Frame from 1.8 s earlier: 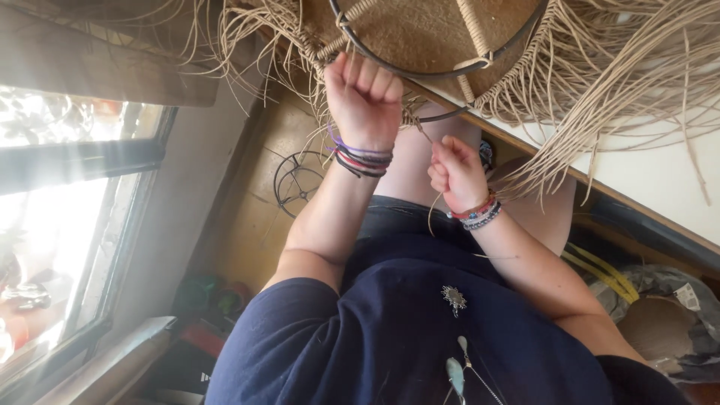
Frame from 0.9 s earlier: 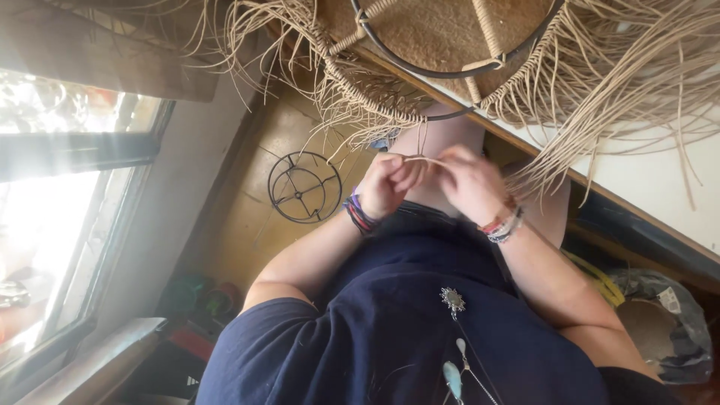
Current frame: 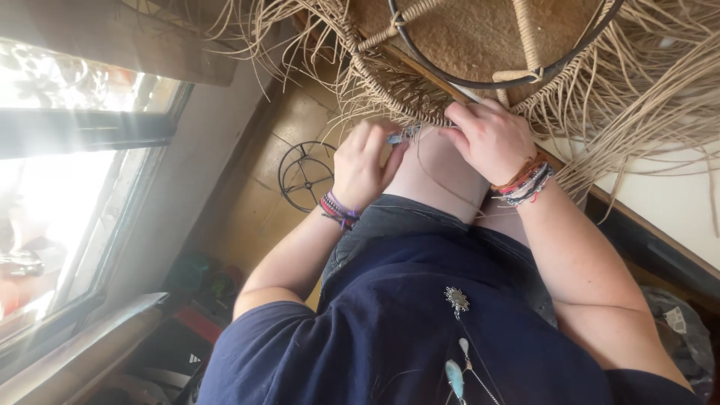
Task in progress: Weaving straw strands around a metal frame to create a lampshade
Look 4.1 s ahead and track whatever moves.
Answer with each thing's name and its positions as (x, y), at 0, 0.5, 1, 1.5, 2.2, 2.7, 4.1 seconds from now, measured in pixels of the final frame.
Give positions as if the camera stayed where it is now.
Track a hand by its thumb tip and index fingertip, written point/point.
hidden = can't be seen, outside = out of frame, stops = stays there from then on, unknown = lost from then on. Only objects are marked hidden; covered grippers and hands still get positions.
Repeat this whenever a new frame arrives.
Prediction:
metal lampshade frame with woven straw: (472, 39) (474, 41) (474, 26) (471, 31) (482, 31) (479, 36) outside
thin tan straw strand: (428, 173) (434, 177) (415, 172) (422, 156) (415, 169) (415, 169) hidden
left hand: (406, 146)/(399, 131) (451, 146)/(447, 103) (453, 113)/(437, 111) (439, 113)/(430, 98) (399, 118)/(392, 125) (412, 118)/(383, 120) (610, 204)/(607, 191)
right hand: (444, 132)/(453, 117) (455, 127)/(466, 112) (460, 125)/(467, 117) (457, 118)/(463, 114) (455, 122)/(438, 111) (404, 120)/(429, 108) (626, 211)/(630, 199)

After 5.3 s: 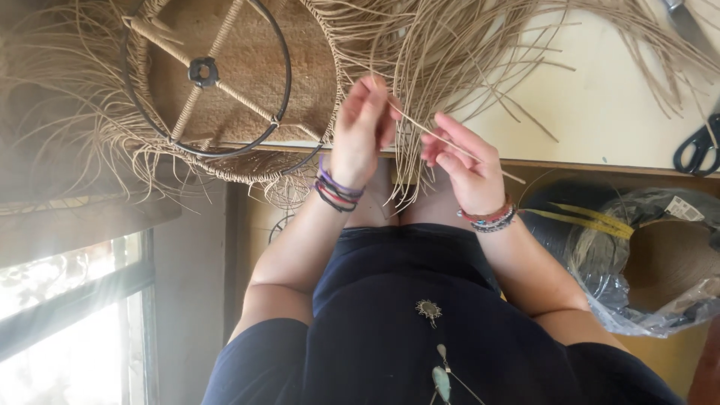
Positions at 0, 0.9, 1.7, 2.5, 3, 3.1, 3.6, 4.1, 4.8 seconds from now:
thin tan straw strand: (433, 134) (493, 89) (437, 177) (412, 199) (358, 216) (358, 217) (364, 240) (336, 218) (319, 196)
left hand: (383, 87)/(388, 93) (397, 115)/(413, 124) (360, 86)/(381, 98) (309, 142)/(325, 156) (218, 150)/(220, 145) (211, 157)/(214, 149) (210, 205)/(232, 211) (317, 194)/(282, 168) (299, 188)/(302, 187)
right hand: (439, 158)/(441, 118) (484, 128)/(454, 132) (446, 195)/(439, 215) (446, 202)/(430, 217) (424, 248)/(430, 259) (424, 242)/(431, 254) (430, 222)/(422, 217) (288, 160)/(290, 159) (322, 199)/(321, 194)

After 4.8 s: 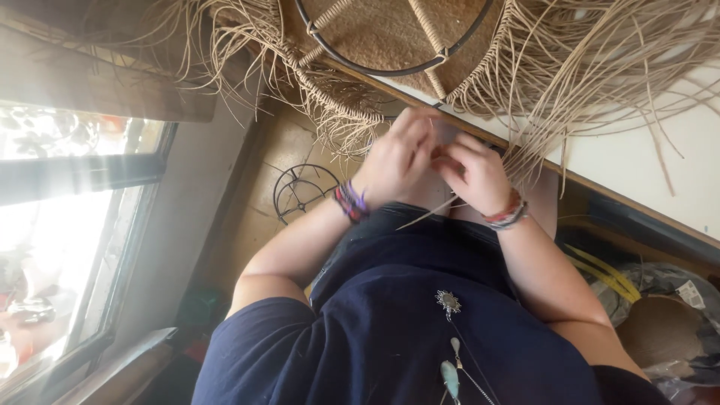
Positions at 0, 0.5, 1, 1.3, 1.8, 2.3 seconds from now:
thin tan straw strand: (441, 158) (410, 153) (407, 164) (400, 147) (409, 135) (403, 151)
left hand: (433, 141)/(433, 141) (335, 119)/(359, 91) (382, 227)/(381, 216) (372, 142)/(397, 151) (324, 47)/(328, 82) (343, 128)/(358, 166)
right hand: (435, 161)/(434, 156) (422, 154)/(418, 163) (415, 154)/(405, 161) (403, 155)/(401, 155) (416, 144)/(432, 159) (402, 161)/(401, 171)

